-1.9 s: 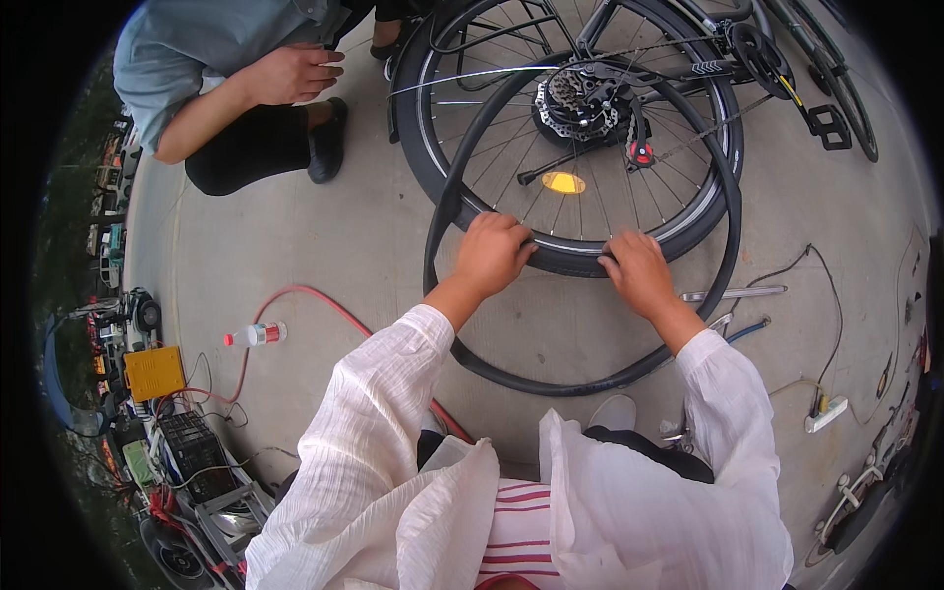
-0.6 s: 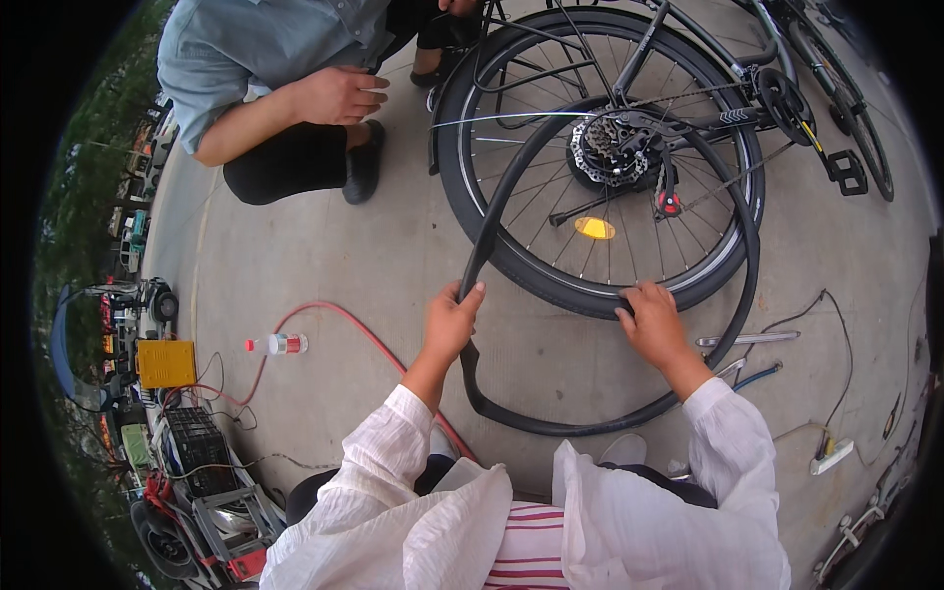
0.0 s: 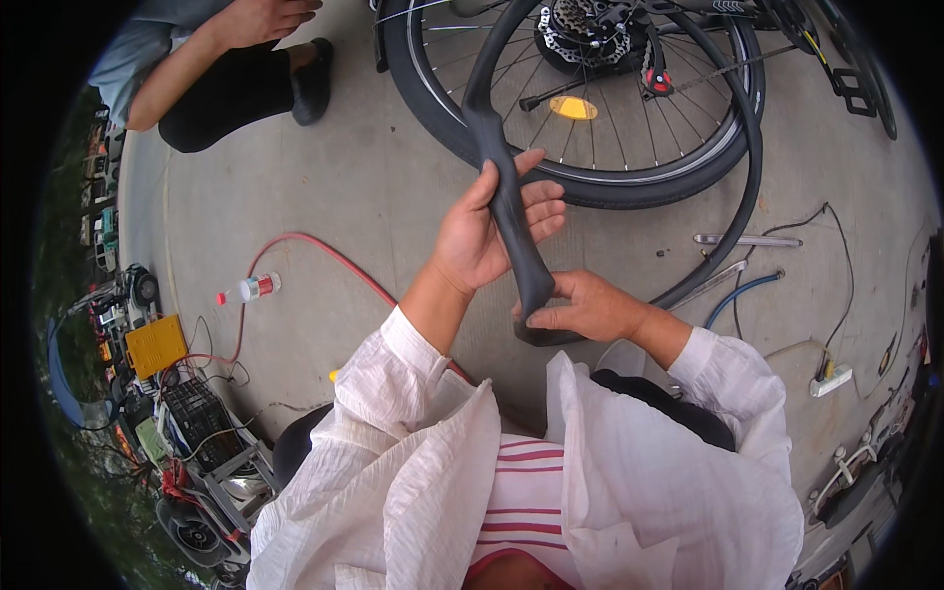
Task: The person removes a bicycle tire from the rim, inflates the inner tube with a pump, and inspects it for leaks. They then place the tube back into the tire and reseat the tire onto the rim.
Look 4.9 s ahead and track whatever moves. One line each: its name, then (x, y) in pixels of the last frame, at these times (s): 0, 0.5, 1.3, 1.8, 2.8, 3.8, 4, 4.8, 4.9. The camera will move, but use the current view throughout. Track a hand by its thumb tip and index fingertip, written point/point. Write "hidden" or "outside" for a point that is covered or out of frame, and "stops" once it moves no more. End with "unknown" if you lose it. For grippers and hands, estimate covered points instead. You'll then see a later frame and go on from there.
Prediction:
black bicycle inner tube: (510, 221) (517, 232) (559, 242) (559, 239) (527, 260) (533, 228) (536, 224) (544, 231) (545, 241)
left hand: (485, 161)/(540, 155) (489, 187)/(513, 208) (542, 223)/(555, 218) (537, 217)/(552, 215) (486, 186)/(498, 184) (523, 195)/(536, 176) (525, 198)/(537, 180) (531, 203)/(547, 207) (545, 218)/(558, 219)
right hand: (530, 321)/(527, 313) (541, 300)/(550, 299) (571, 234)/(576, 236) (576, 225)/(574, 234) (566, 280)/(539, 314) (567, 214)/(558, 216) (550, 201)/(547, 203) (546, 204)/(553, 208) (553, 196)/(557, 202)

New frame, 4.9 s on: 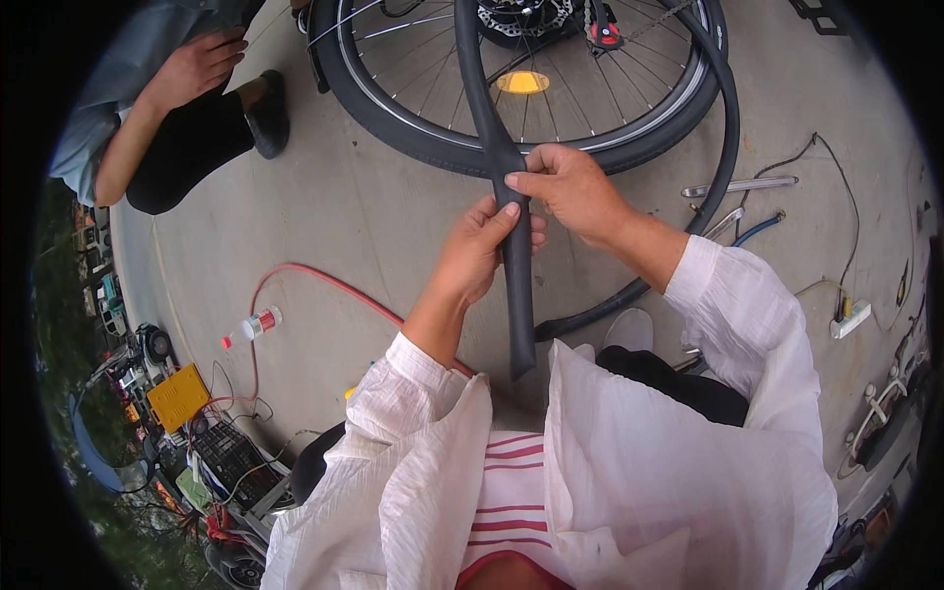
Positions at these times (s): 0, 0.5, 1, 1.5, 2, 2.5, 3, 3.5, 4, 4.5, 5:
black bicycle inner tube: (515, 229) (541, 205) (538, 215) (521, 240) (497, 233) (470, 230) (468, 240) (541, 240) (546, 219) (537, 228) (532, 228)
left hand: (511, 204)/(528, 202) (553, 256)/(561, 227) (538, 258)/(554, 217) (495, 196)/(520, 174) (418, 170)/(443, 151) (350, 186)/(366, 162) (371, 181)/(389, 185) (527, 221)/(555, 239) (545, 231)/(541, 210) (522, 228)/(526, 197) (514, 214)/(528, 213)
right hand: (514, 179)/(522, 185) (561, 48)/(573, 63) (569, 105)/(563, 140) (541, 298)/(539, 293) (553, 317)/(548, 291) (560, 295)/(560, 280) (566, 303)/(574, 300) (569, 200)/(541, 209) (551, 191)/(548, 185) (553, 215)/(554, 212) (546, 214)/(550, 222)

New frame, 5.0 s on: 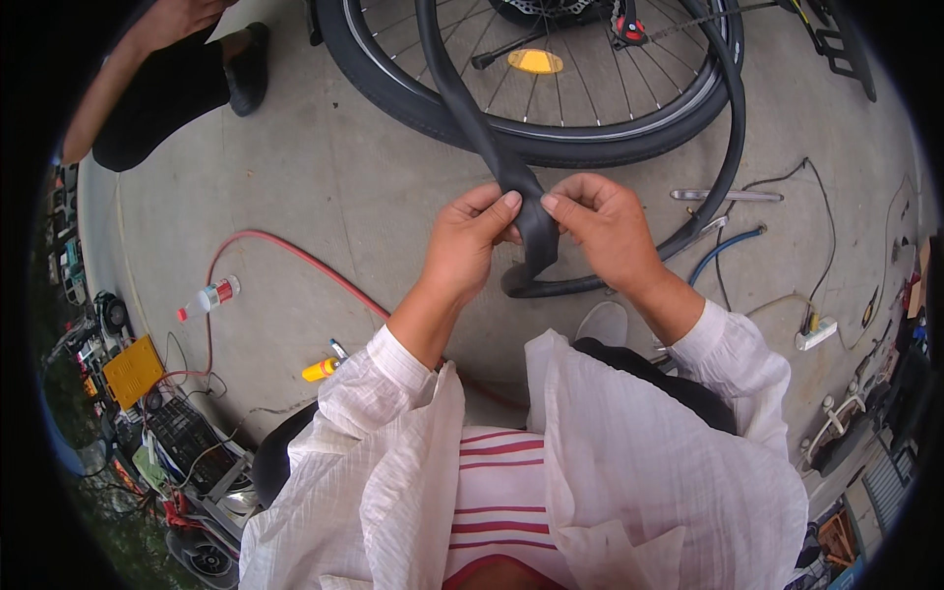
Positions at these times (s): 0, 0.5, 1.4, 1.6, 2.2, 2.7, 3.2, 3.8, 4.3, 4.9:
black bicycle inner tube: (531, 211) (492, 211) (510, 199) (512, 199) (491, 187) (489, 170) (492, 168) (483, 150) (475, 136) (477, 128)
left hand: (513, 194)/(526, 195) (482, 165)/(482, 165) (484, 168)/(509, 166) (486, 168)/(513, 168) (462, 108)/(483, 115) (458, 121)/(484, 122) (465, 121)/(492, 124) (450, 73)/(461, 84) (456, 79)/(473, 88) (466, 65)/(485, 71)
right hand: (550, 198)/(550, 207) (519, 236)/(527, 242) (516, 164)/(517, 176) (519, 164)/(515, 180) (511, 149)/(515, 158) (485, 112)/(484, 132) (479, 80)/(478, 106) (474, 87)/(474, 110) (479, 56)/(476, 80) (488, 59)/(481, 82)

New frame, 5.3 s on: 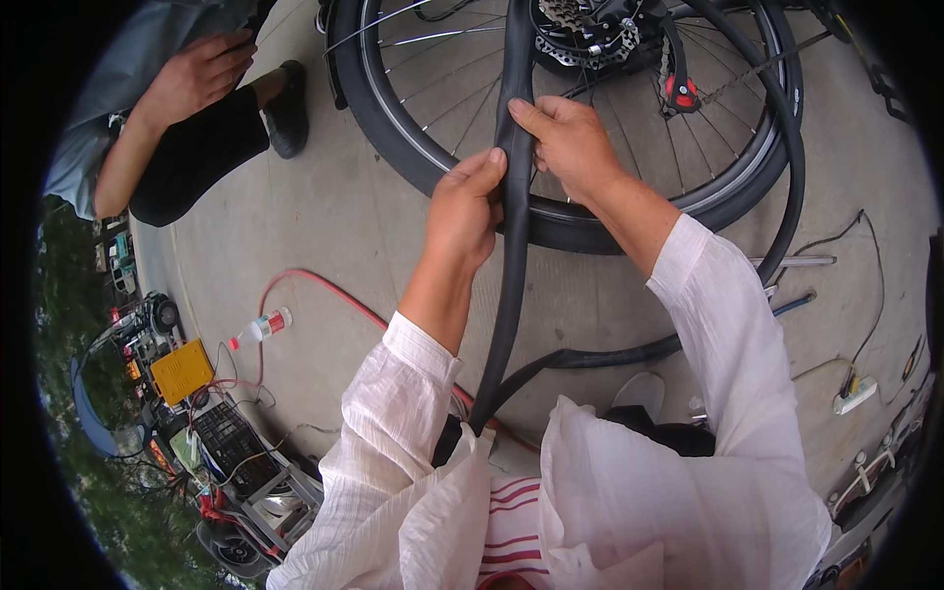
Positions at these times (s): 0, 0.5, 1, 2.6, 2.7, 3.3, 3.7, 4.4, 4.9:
black bicycle inner tube: (516, 221) (528, 287) (543, 310) (537, 327) (536, 327) (536, 328) (535, 327) (510, 307) (517, 296)
left hand: (500, 152)/(524, 156) (515, 277)/(525, 269) (531, 301)/(534, 306) (526, 318)/(536, 324) (528, 318)/(534, 321) (523, 318)/(529, 319) (514, 314)/(529, 319) (495, 323)/(507, 319) (521, 349)/(530, 310)
right hand: (515, 99)/(521, 134) (541, 225)/(546, 242) (545, 310)/(557, 313) (548, 316)/(551, 327) (546, 321)/(552, 326) (546, 315)/(546, 327) (553, 312)/(544, 324) (496, 260)/(503, 255) (496, 235)/(513, 238)

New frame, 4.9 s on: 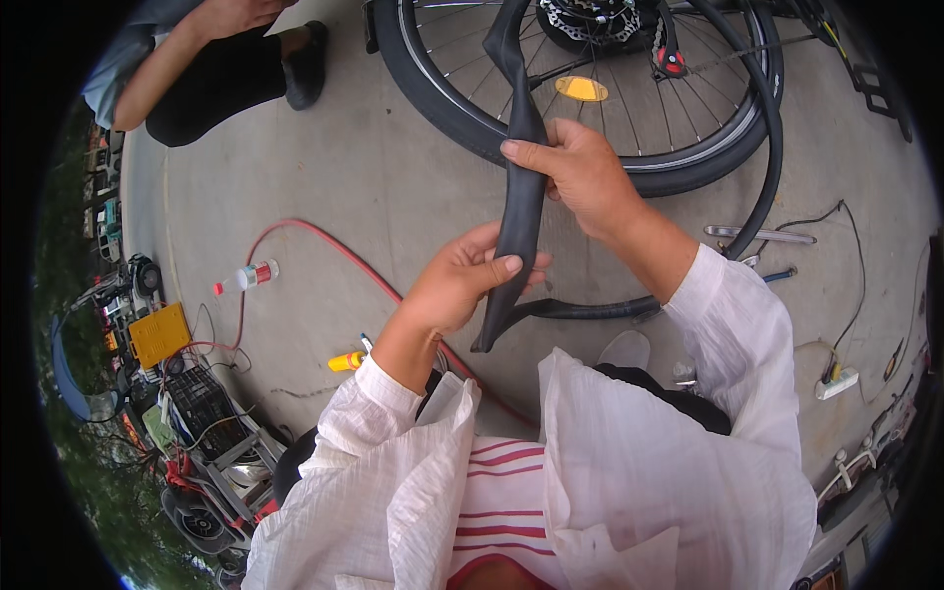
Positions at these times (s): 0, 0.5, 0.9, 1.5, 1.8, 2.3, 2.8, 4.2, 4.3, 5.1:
black bicycle inner tube: (522, 206) (488, 213) (490, 215) (529, 218) (545, 221) (549, 226) (552, 226) (555, 231) (527, 237) (474, 246)
left hand: (522, 255)/(531, 228) (476, 201)/(486, 172) (456, 183)/(462, 148) (527, 209)/(537, 184) (535, 219)/(555, 215) (533, 219)/(552, 224) (533, 218)/(555, 225) (533, 218)/(551, 227) (512, 215)/(527, 224) (460, 199)/(471, 206)
right hand: (511, 143)/(522, 157) (507, 328)/(493, 316) (544, 296)/(548, 275) (554, 215)/(560, 210) (558, 210)/(565, 207) (560, 220)/(565, 232) (567, 218)/(562, 230) (570, 219)/(562, 235) (578, 239)/(577, 247) (667, 329)/(676, 314)

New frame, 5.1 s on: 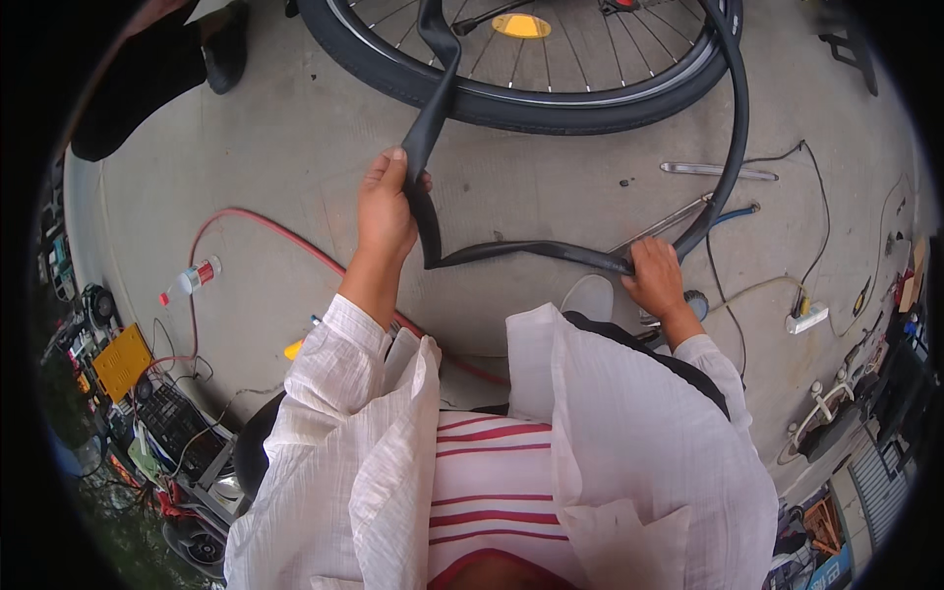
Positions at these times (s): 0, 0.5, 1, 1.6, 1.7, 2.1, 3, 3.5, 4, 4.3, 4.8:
black bicycle inner tube: (419, 199) (463, 159) (475, 176) stops
yellow rotary grinder tool: (293, 350) (293, 350) (293, 350) (309, 337) (295, 324) (333, 234) stops
small glue tube with blue cap: (316, 322) (316, 322) (316, 322) (316, 322) (316, 322) (316, 322) (316, 322) (313, 327) (330, 338) (337, 338) (269, 249)
foil strip of tire patches: (328, 336) (328, 336) (328, 336) (328, 336) (328, 336) (328, 336) (328, 336) (331, 335) (328, 334) (333, 335) (277, 256)
left hand: (401, 150)/(414, 156) (455, 163)/(467, 165) (242, 268)/(251, 265) (314, 343)/(305, 330) (303, 332)/(293, 321) (342, 216)/(334, 223) (346, 341)/(329, 339) (328, 326)/(320, 323) (349, 341)/(335, 330) (350, 341)/(343, 336) (297, 244)/(297, 239)
right hand: (629, 275)/(638, 260) (593, 286)/(589, 260) (629, 290)/(631, 273) (673, 296)/(677, 283) (675, 287)/(677, 275) (685, 286)/(688, 280) (692, 286)/(690, 287) (694, 281)/(692, 283) (684, 280)/(684, 282) (672, 288)/(673, 290) (653, 281)/(655, 285)

